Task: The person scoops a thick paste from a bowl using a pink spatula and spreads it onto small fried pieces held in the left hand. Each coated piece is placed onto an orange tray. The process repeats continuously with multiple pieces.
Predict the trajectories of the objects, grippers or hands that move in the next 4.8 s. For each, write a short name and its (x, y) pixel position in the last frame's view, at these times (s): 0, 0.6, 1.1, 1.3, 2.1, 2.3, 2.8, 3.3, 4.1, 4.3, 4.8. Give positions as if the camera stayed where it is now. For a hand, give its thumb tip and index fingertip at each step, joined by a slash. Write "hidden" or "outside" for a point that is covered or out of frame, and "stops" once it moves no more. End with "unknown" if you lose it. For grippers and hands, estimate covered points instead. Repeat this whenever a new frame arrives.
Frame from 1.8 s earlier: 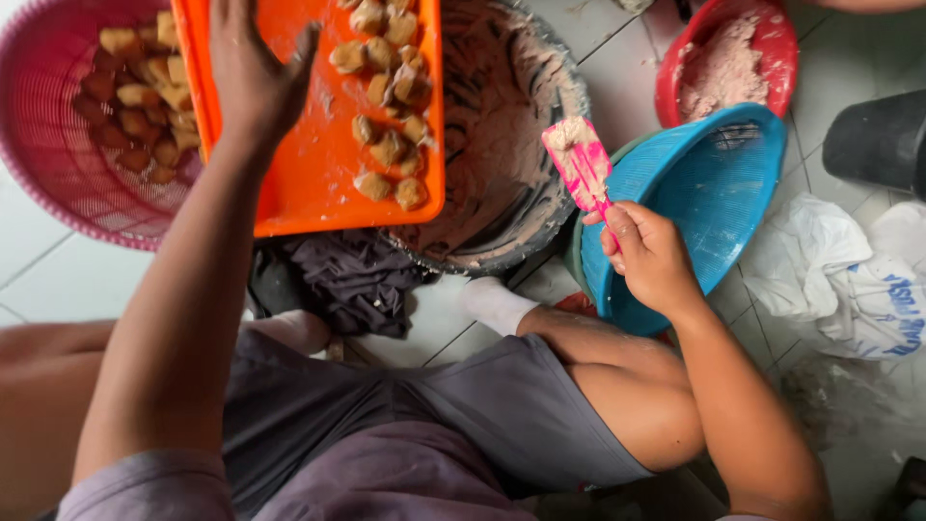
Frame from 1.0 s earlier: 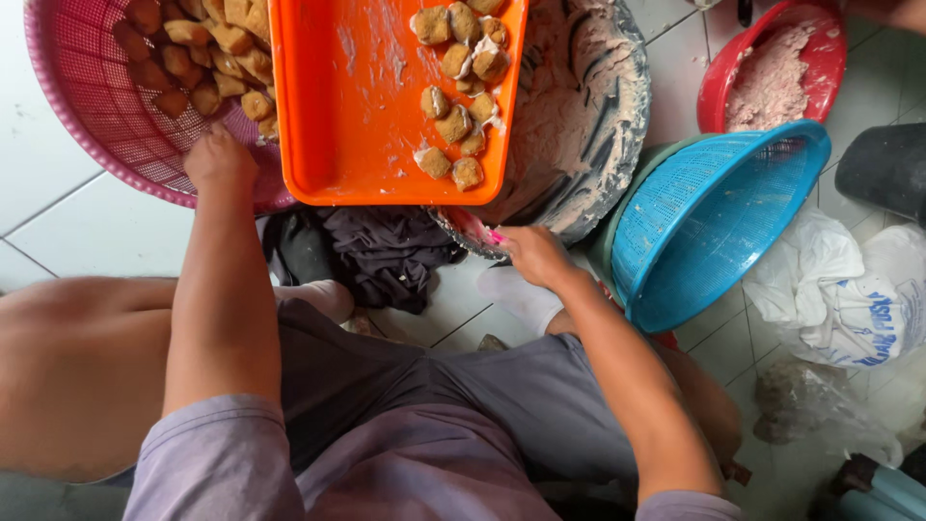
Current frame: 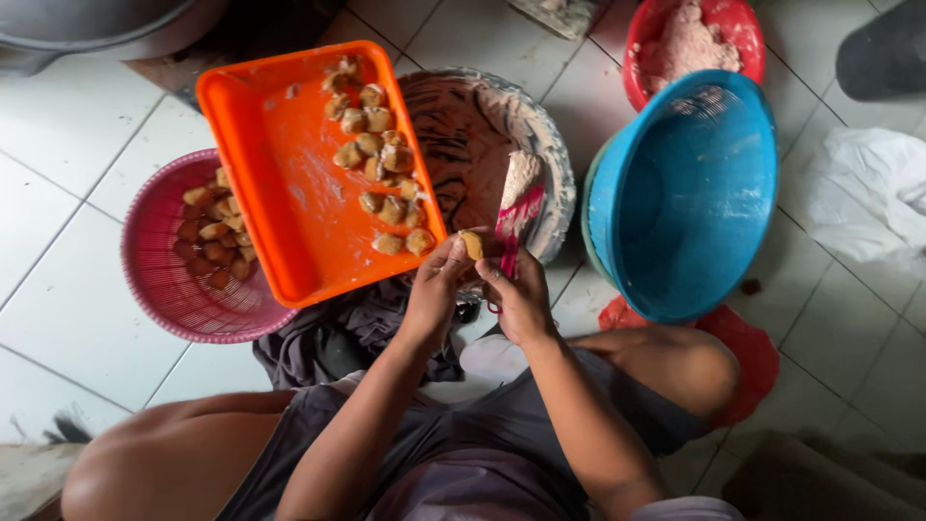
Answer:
pink spatula: (514, 224) (534, 228) (515, 236) (505, 236) (527, 229) (533, 235) (518, 258) (469, 241) (540, 206) (498, 223) (452, 282)
small golden fried piece: (470, 245) (477, 258) (450, 212) (464, 209) (480, 227) (471, 228) (435, 210) (424, 209) hidden hidden hidden
left hand: (461, 245)/(488, 236) (475, 260)/(486, 251) (446, 215)/(453, 220) (458, 215)/(461, 227) (486, 256)/(487, 202) (488, 254)/(475, 203) (453, 232)/(445, 198) (448, 228)/(434, 197) (216, 225)/(196, 215) (275, 272)/(250, 263) (290, 263)/(277, 266)
right hand: (483, 266)/(481, 243) (498, 267)/(501, 259) (528, 262)/(496, 278) (517, 267)/(495, 278) (537, 256)/(535, 247) (547, 262)/(554, 248) (537, 280)/(529, 266) (497, 286)/(476, 282) (544, 243)/(540, 232) (525, 239)/(515, 231) (476, 288)/(461, 281)

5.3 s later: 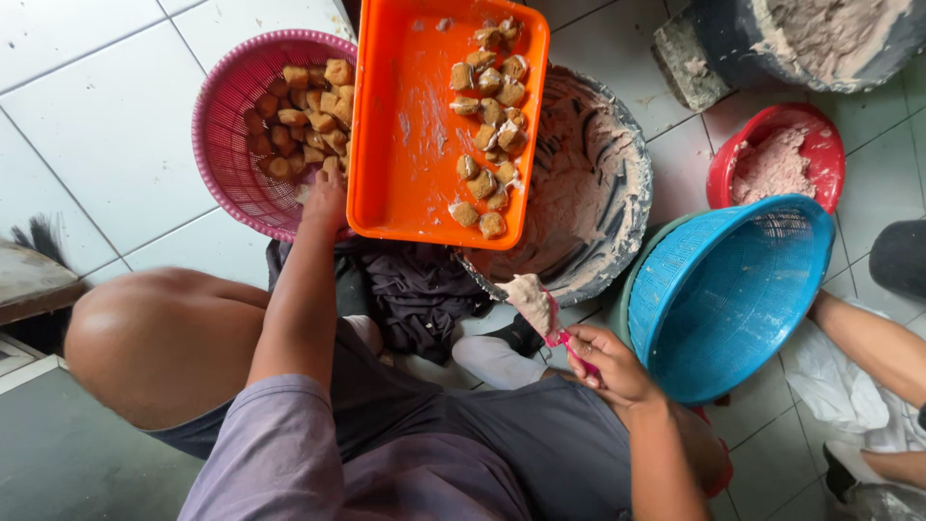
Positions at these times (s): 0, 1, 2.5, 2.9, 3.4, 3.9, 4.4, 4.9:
pink spatula: (547, 318) (638, 251) (655, 259) (623, 272) (666, 288) (669, 306) (610, 290) (669, 300)
small golden fried piece: hidden (558, 244) (573, 271) (599, 243) (622, 255) (602, 242) (582, 262) (493, 168)
left hand: (348, 188)/(332, 164) (554, 270)/(571, 247) (585, 271)/(582, 272) (601, 258)/(602, 242) (625, 293)/(634, 230) (602, 255)/(628, 222) (597, 284)/(604, 244) (497, 178)/(486, 141)
right hand: (573, 338)/(558, 340) (578, 282)/(592, 274) (614, 291)/(609, 286) (631, 311)/(597, 295) (671, 319)/(686, 310) (682, 343)/(694, 332) (629, 332)/(615, 321) (658, 331)/(636, 321)

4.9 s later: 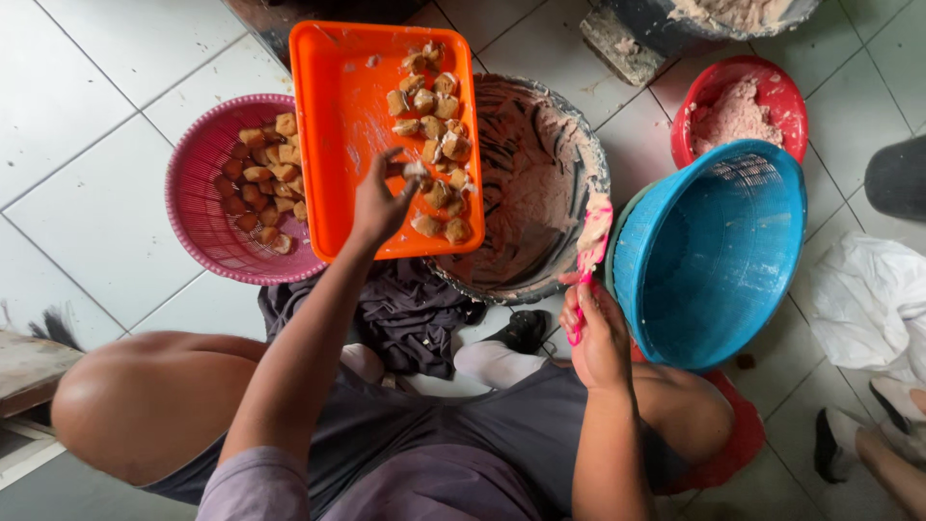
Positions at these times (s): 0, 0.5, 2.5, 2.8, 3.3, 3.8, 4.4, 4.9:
pink spatula: (589, 253) (511, 263) (515, 225) (554, 210) (530, 227) (565, 224) (529, 229) (591, 232)
small golden fried piece: (414, 172) (417, 142) stops
small golden fried piece: hidden hidden (480, 251) (493, 248) (484, 191) (539, 211) (471, 196) (414, 177)
left hand: (417, 181)/(398, 149) (268, 193)/(228, 172) (464, 253)/(463, 246) (488, 255)/(475, 239) (490, 192)/(491, 194) (524, 239)/(532, 189) (486, 203)/(478, 175) (433, 171)/(419, 167)
right hand: (586, 285)/(565, 281) (530, 271)/(522, 266) (472, 265)/(490, 245) (513, 249)/(512, 246) (539, 251)/(511, 262) (569, 250)/(573, 239) (563, 256)/(561, 245) (596, 258)/(572, 257)

